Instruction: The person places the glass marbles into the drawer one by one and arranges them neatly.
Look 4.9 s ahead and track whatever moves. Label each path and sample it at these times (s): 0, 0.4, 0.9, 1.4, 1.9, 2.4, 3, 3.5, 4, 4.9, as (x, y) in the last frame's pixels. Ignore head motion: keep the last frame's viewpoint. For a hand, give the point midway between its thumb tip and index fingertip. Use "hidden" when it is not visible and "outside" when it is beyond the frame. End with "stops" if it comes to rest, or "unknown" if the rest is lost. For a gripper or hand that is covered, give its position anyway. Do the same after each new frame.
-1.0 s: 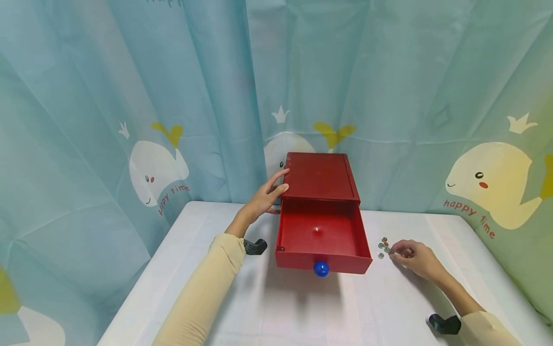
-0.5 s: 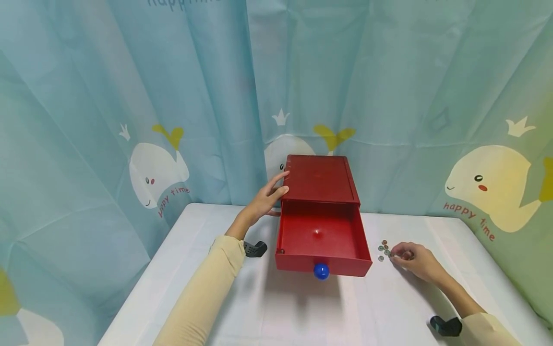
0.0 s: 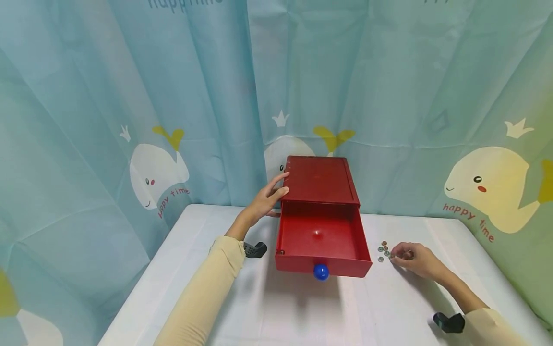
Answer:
small greenish glass marble: (392, 256) (394, 254) (398, 245) (399, 228) (403, 210) (407, 191) (406, 178) (394, 175) (370, 178) (312, 192)
right hand: (393, 260) (397, 259) (398, 250) (400, 233) (405, 216) (409, 198) (408, 183) (397, 181) (373, 184) (315, 195)

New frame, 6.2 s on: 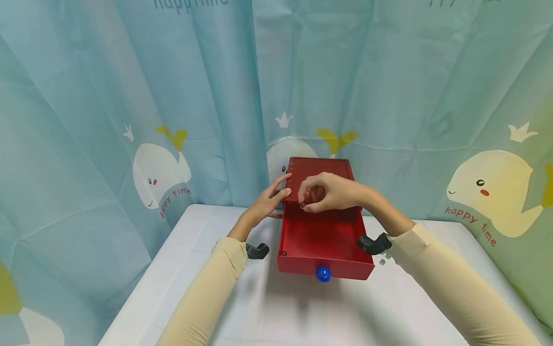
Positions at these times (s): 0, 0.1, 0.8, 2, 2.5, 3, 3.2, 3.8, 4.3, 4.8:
small greenish glass marble: (302, 205) (303, 205) (294, 253) hidden hidden hidden hidden hidden hidden hidden
right hand: (303, 209) (303, 209) (302, 205) (311, 199) (331, 194) (355, 190) (362, 191) (384, 198) (388, 219) (391, 236)

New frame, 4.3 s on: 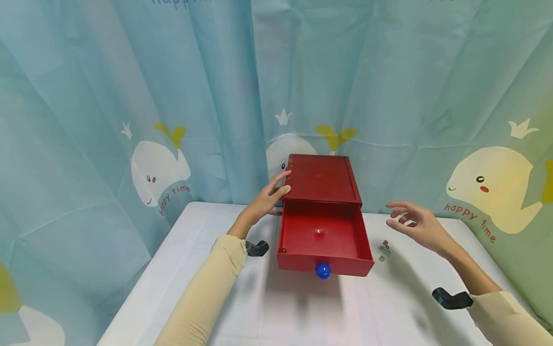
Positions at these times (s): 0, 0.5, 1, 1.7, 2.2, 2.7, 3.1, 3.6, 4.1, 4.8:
small greenish glass marble: (387, 252) (387, 252) (387, 252) (388, 252) (388, 251) (388, 251) (388, 251) (388, 252) (388, 253) (392, 242)
right hand: (388, 216) (390, 233) (390, 246) (389, 254) (389, 255) (390, 255) (390, 255) (390, 256) (390, 256) (392, 245)

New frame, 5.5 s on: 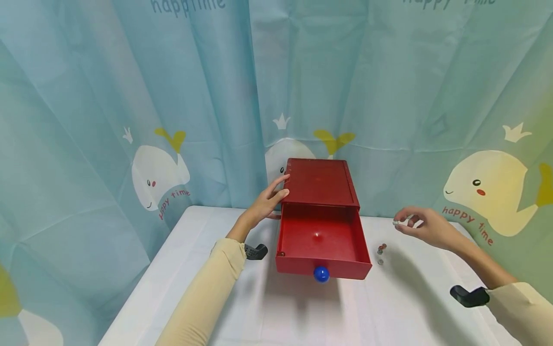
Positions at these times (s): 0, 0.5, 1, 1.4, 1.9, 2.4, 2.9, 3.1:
small greenish glass marble: (396, 223) (403, 203) (403, 193) (401, 190) (392, 183) (381, 181) (363, 181) (354, 183)
right hand: (397, 228) (405, 209) (406, 198) (404, 194) (395, 188) (384, 185) (366, 186) (356, 187)

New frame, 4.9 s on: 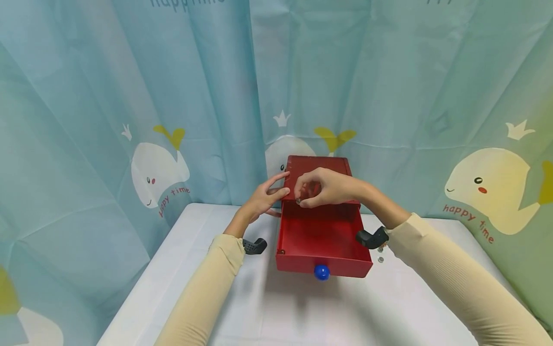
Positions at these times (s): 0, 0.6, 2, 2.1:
small greenish glass marble: (299, 201) (294, 236) hidden hidden
right hand: (300, 205) (300, 204) (313, 200) (317, 199)

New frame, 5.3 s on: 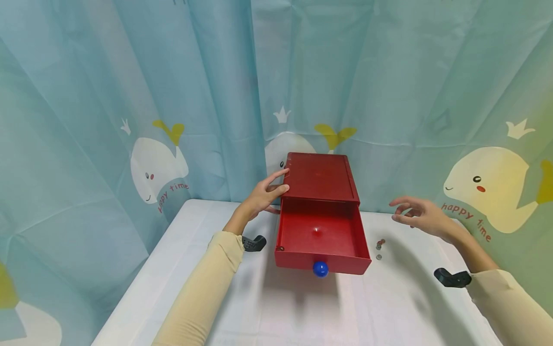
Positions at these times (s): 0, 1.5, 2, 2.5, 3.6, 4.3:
right hand: (392, 214) (383, 243) (382, 245) (383, 245) (384, 245) (388, 243)

